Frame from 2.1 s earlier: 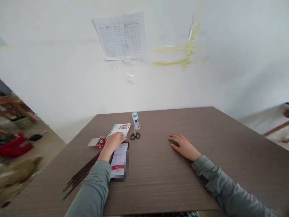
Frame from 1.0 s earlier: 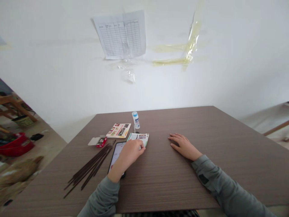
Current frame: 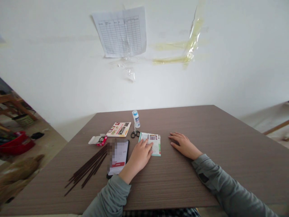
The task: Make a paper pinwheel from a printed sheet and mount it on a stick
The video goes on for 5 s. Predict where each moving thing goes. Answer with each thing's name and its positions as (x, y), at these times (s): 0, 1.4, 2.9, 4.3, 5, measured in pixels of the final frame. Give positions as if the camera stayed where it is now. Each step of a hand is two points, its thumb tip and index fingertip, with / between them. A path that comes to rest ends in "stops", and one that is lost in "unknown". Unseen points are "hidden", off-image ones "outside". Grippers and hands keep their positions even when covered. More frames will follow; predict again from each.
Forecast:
square printed paper sheet with teal border: (150, 144) (157, 149) (158, 149) (157, 145) (156, 145)
left hand: (150, 150)/(154, 145) (153, 152)/(152, 145) (155, 162)/(156, 150) (148, 147)/(152, 143) (150, 148)/(152, 149)
right hand: (170, 143)/(167, 138) (163, 151)/(161, 141) (163, 156)/(160, 148) (166, 145)/(160, 144) (166, 146)/(160, 145)

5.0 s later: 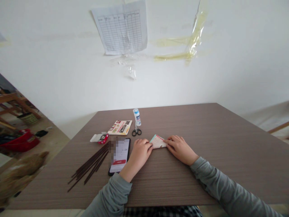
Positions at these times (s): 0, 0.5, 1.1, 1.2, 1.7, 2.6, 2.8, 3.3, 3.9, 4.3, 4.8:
left hand: (151, 147)/(153, 147) (151, 146)/(153, 148) (152, 144)/(153, 145) (153, 144)/(155, 142) (154, 145)/(158, 141) (154, 145)/(159, 141) (154, 145)/(159, 141) (154, 145)/(158, 141) (154, 146)/(159, 142) (157, 147)/(158, 143) (158, 148)/(158, 143)
right hand: (167, 144)/(161, 143) (167, 144)/(162, 143) (167, 144)/(163, 145) (167, 144)/(163, 145) (167, 144)/(162, 145) (167, 144)/(162, 144) (167, 145)/(162, 145) (167, 144)/(162, 144) (167, 145)/(163, 146) (165, 144)/(164, 147) (162, 147)/(164, 144)

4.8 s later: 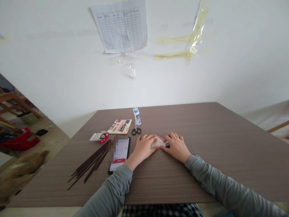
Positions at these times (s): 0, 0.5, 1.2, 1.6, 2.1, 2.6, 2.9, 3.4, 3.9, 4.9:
left hand: (158, 147)/(158, 142) (157, 147)/(158, 141) (157, 147)/(158, 141) (157, 147)/(158, 140) (154, 146)/(157, 138) (149, 148)/(153, 143) (144, 148)/(149, 144) (136, 150)/(142, 141) (154, 141)/(156, 134) (140, 145)/(144, 137)
right hand: (161, 145)/(164, 143) (165, 145)/(163, 137) (177, 145)/(165, 137) (160, 146)/(156, 139) (161, 146)/(158, 139) stops

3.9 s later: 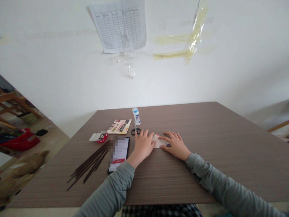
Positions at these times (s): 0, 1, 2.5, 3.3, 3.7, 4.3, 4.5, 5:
left hand: (153, 141)/(155, 134) (139, 146)/(143, 137) (152, 146)/(154, 137) (152, 146)/(155, 140) (155, 146)/(155, 139) (147, 149)/(151, 140) (144, 149)/(150, 141) (140, 150)/(148, 143)
right hand: (162, 146)/(157, 139) (161, 146)/(158, 139) (167, 147)/(160, 139) (163, 145)/(163, 141) (161, 146)/(163, 141) (165, 148)/(163, 141) (168, 149)/(163, 141) (171, 150)/(162, 141)

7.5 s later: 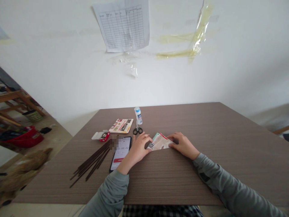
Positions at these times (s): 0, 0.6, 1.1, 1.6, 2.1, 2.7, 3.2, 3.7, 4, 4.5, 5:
square printed paper sheet with teal border: (159, 142) (160, 142) (160, 147) (161, 151) (161, 144) (161, 146) (161, 146) (161, 147) (161, 147) (161, 145) (160, 142)
left hand: (148, 151)/(153, 144) (151, 141)/(153, 144) (151, 148)/(153, 148) (151, 155)/(153, 145) (153, 150)/(156, 143) (149, 147)/(157, 143) (156, 155)/(158, 145) (156, 161)/(157, 145) (156, 161)/(157, 146) (155, 152)/(157, 147) (155, 147)/(157, 146)
right hand: (170, 145)/(165, 140) (170, 144)/(164, 139) (166, 140)/(169, 149) (167, 150)/(164, 147) (167, 147)/(165, 143) (167, 147)/(165, 147) (166, 149)/(161, 146) (168, 155)/(161, 147) (168, 157)/(161, 148) (167, 160)/(161, 149) (165, 150)/(165, 152)

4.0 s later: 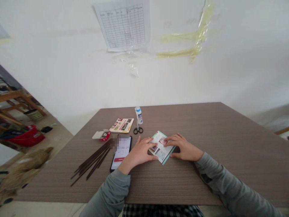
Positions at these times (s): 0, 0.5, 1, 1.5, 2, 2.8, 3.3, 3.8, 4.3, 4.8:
square printed paper sheet with teal border: (162, 147) (162, 145) (161, 142) (160, 140) stops
left hand: (157, 160)/(158, 146) (156, 151)/(158, 147) (156, 147)/(157, 146) (151, 144)/(152, 147) (151, 144)/(153, 143) (152, 145)/(156, 143) (153, 143)/(156, 144) (152, 143)/(156, 144) (152, 143)/(155, 143) (152, 142)/(154, 141)
right hand: (169, 157)/(162, 148) (168, 160)/(162, 149) (166, 150)/(166, 152) (166, 147)/(165, 145) (169, 140)/(170, 145) (171, 143)/(165, 141) stops

